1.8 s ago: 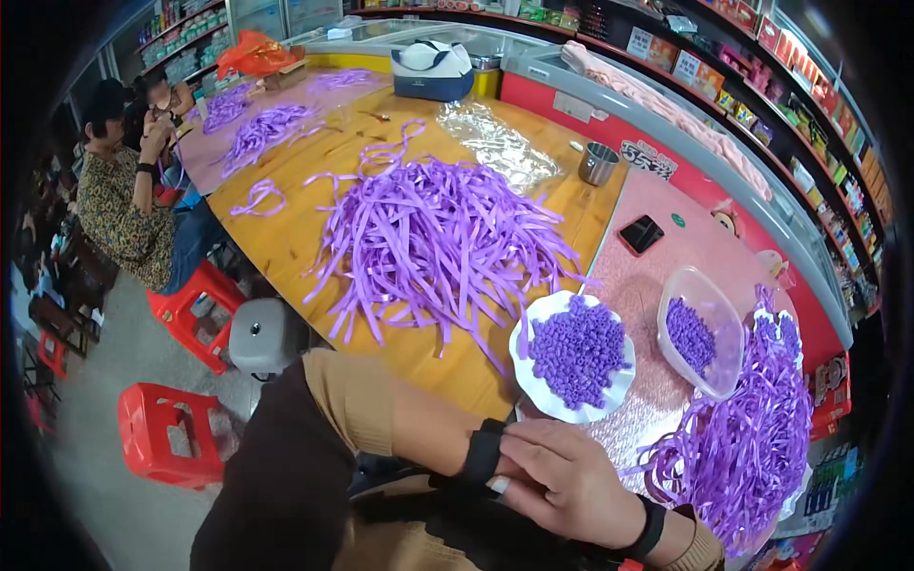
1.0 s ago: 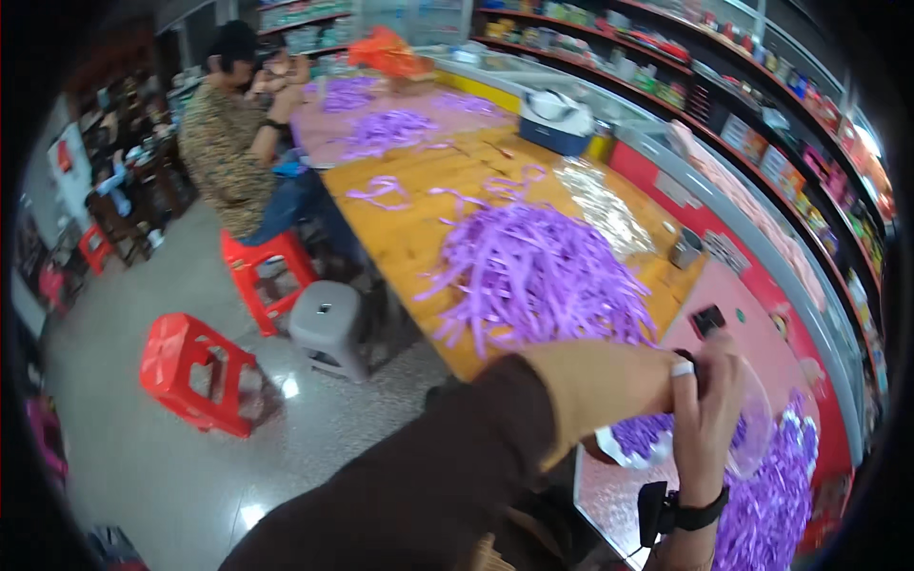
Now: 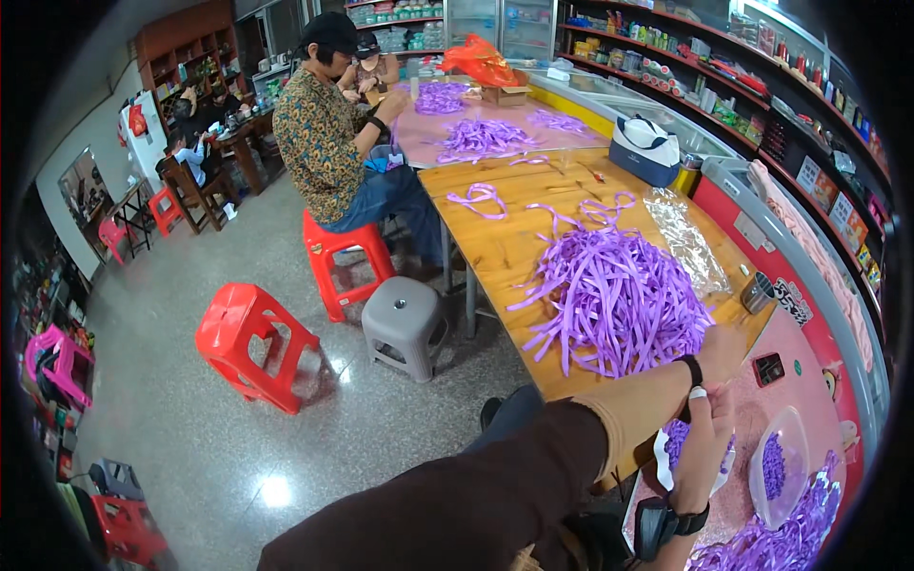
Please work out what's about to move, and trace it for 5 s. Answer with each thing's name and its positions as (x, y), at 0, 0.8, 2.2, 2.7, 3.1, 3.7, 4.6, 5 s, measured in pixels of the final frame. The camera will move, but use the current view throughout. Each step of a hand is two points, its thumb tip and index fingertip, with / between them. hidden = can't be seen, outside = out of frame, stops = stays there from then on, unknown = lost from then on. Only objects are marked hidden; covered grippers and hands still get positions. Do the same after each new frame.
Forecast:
left hand: (733, 350)/(731, 351) (688, 367)/(686, 367) (707, 390)/(705, 389) (705, 393)/(702, 388) (723, 389)/(722, 385) (708, 389)/(708, 383) (713, 381)/(714, 374) (716, 381)/(715, 379)
right hand: (701, 389)/(698, 392) (662, 375)/(675, 373) (679, 390)/(693, 391) (656, 388)/(675, 389) (670, 395)/(699, 389) (641, 415)/(671, 405) (627, 425)/(658, 415) (623, 429)/(659, 417)

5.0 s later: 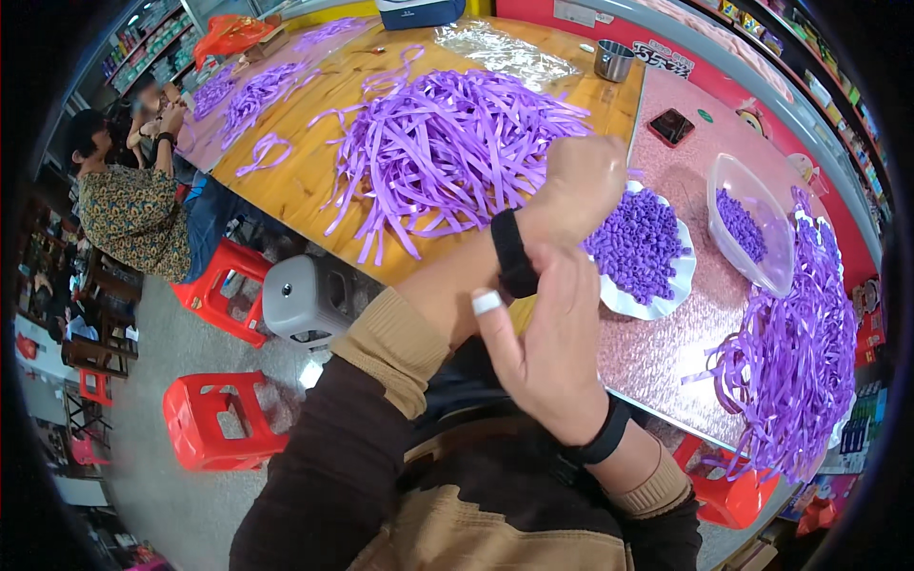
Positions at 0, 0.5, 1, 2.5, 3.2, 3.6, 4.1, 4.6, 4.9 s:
thin metal needle: hidden (662, 135) (688, 142) (632, 108) (618, 125) (606, 112) (596, 114) (592, 128) (590, 144)
left hand: (608, 165)/(605, 163) (625, 140)/(620, 135) (639, 141)/(634, 137) (617, 119)/(606, 117) (603, 133)/(592, 135) (594, 123)/(581, 122) (591, 121)/(573, 124) (582, 137)/(570, 140) (582, 151)/(570, 154)
right hand: (496, 294)/(536, 251) (507, 319)/(549, 263) (508, 351)/(545, 297) (512, 349)/(552, 287) (487, 370)/(505, 313) (493, 367)/(510, 312) (486, 368)/(508, 304) (507, 354)/(528, 288) (519, 333)/(550, 269)

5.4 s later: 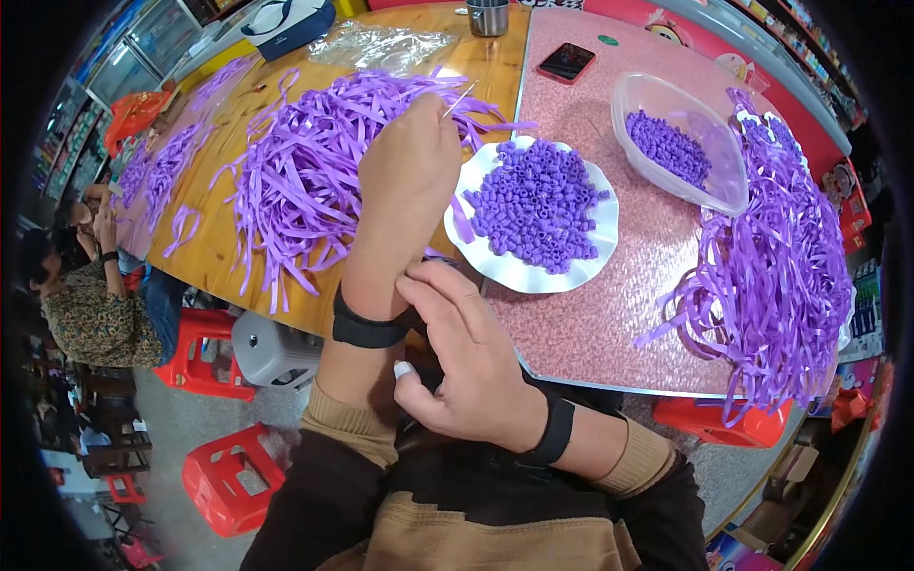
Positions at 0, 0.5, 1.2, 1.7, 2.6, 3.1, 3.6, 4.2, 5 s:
thin metal needle: (458, 100) (492, 134) (541, 192) (553, 211) (584, 215) (587, 223) (591, 227) (594, 223) (593, 220)
left hand: (443, 117)/(439, 121) (493, 116)/(490, 123) (519, 170)/(510, 184) (523, 212)/(524, 203) (545, 217)/(554, 204) (548, 224)/(561, 208) (551, 230)/(565, 211) (553, 224)/(569, 206) (554, 223)/(570, 205)
right hand: (417, 357)/(413, 289) (608, 244)/(578, 188) (625, 225)/(620, 204) (605, 259)/(600, 237) (624, 224)/(624, 208) (622, 226)/(619, 208) (636, 218)/(636, 210) unknown

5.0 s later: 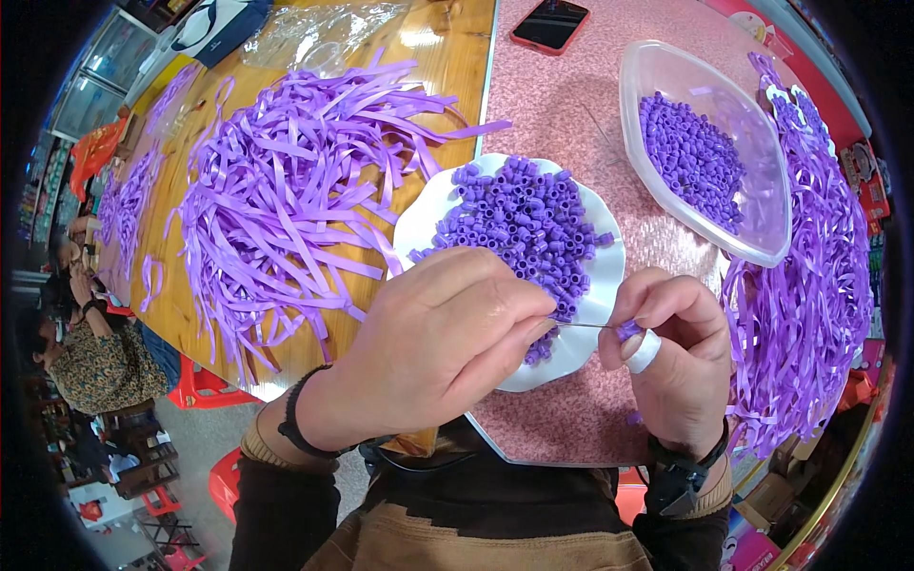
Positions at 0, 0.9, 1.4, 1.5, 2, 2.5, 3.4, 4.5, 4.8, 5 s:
thin metal needle: (581, 324) (600, 306) (601, 296) (599, 302) (595, 309) (599, 313) (603, 337) (590, 328) (584, 327) (584, 333)
purple tube bead: (628, 330) hidden hidden hidden hidden hidden (571, 339) (566, 332) (567, 330) (573, 334)
small purple bead: hidden hidden hidden hidden hidden hidden (649, 338) (612, 328) (604, 325) (593, 334)
left hand: (525, 325)/(548, 304) (527, 340)/(576, 293) (529, 318)/(567, 281) (531, 322)/(565, 289) (527, 333)/(562, 292) (531, 337)/(565, 297) (527, 355)/(573, 310) (507, 350)/(564, 304) (517, 350)/(557, 307) (535, 354)/(575, 308)
right hand: (631, 347)/(645, 315) (654, 309)/(665, 281) (705, 207)/(707, 194) (705, 206)/(707, 200) (709, 206)/(712, 198) (731, 173)/(731, 176) (654, 343)/(656, 317) (626, 345)/(609, 317) (616, 345)/(600, 309) (606, 352)/(597, 304)

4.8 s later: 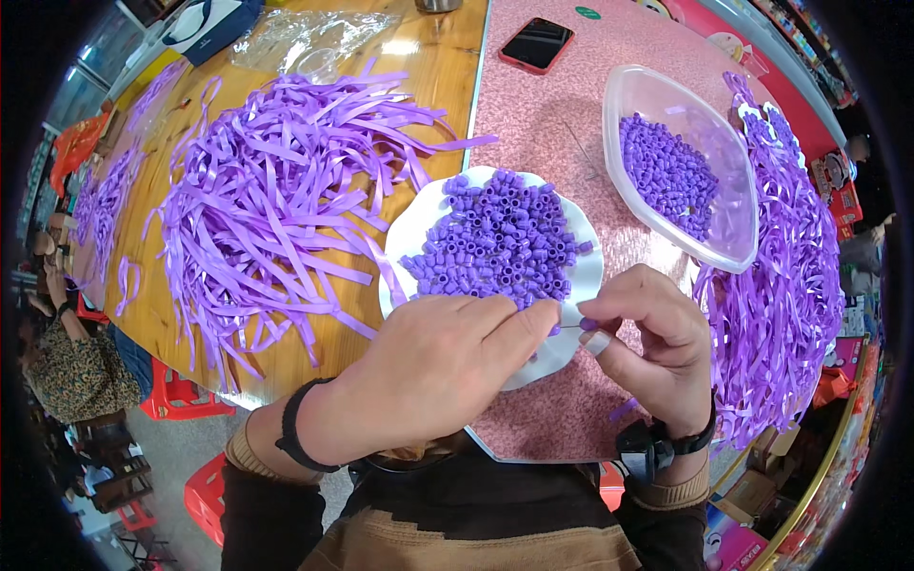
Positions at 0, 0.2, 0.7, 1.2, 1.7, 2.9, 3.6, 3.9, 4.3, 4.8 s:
thin metal needle: (570, 327) (571, 331) (576, 317) hidden hidden (569, 398) (580, 452) (585, 455) (572, 435) (552, 404)
purple tube bead: (554, 330) (560, 333) (545, 352) (530, 370) (548, 403) (536, 393) (549, 438) (553, 435) (537, 421) (512, 398)
small purple bead: (588, 324) (580, 332) (561, 353) (543, 372) hidden hidden hidden hidden hidden hidden
purple satin ribbon: (626, 408) (626, 408) (626, 408) (626, 408) (634, 392) (607, 422) (583, 439) (577, 442) (571, 348) (569, 330)
left hand: (507, 350)/(546, 308) (525, 354)/(562, 309) (510, 348)/(558, 311) (530, 391)/(567, 362) (549, 428)/(575, 400) (555, 420)/(577, 398) (554, 434)/(577, 431) (546, 429)/(567, 425) (444, 336)/(444, 324) (475, 321)/(477, 315)
right hand: (600, 343)/(586, 309) (591, 349)/(584, 305) (712, 424)/(720, 410) (661, 426)/(668, 415) (655, 422)/(661, 409) (615, 423)/(617, 411) (584, 437)/(588, 430) (584, 445)/(586, 433) (671, 376)/(664, 363) (766, 358)/(780, 297)

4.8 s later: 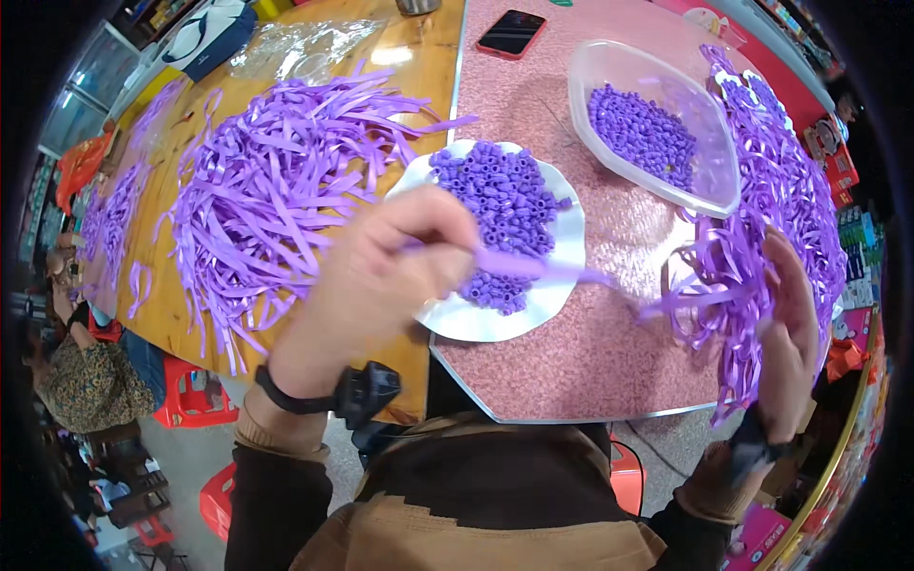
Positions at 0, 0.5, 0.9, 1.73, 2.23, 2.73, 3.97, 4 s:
thin metal needle: (545, 342) (515, 299) (539, 266) (551, 283) (552, 283) (548, 280) hidden hidden
purple tube bead: (505, 338) (473, 306) hidden hidden hidden hidden hidden hidden
purple satin ribbon: (557, 271) (548, 312) (565, 278) (582, 285) (583, 291) (575, 308) stops
left hand: (461, 254)/(462, 248) (517, 318)/(516, 306) (514, 294)/(527, 274) (514, 305)/(520, 290) (518, 297)/(521, 289) (520, 297)/(526, 281) (508, 317)/(565, 240) (506, 319)/(568, 242)
right hand: (767, 301)/(774, 240) (533, 330)/(524, 283) (568, 285)/(565, 269) (580, 287)/(570, 261) (584, 286)/(573, 263) (571, 287)/(570, 267) (573, 291)/(578, 261) (573, 291)/(578, 261)

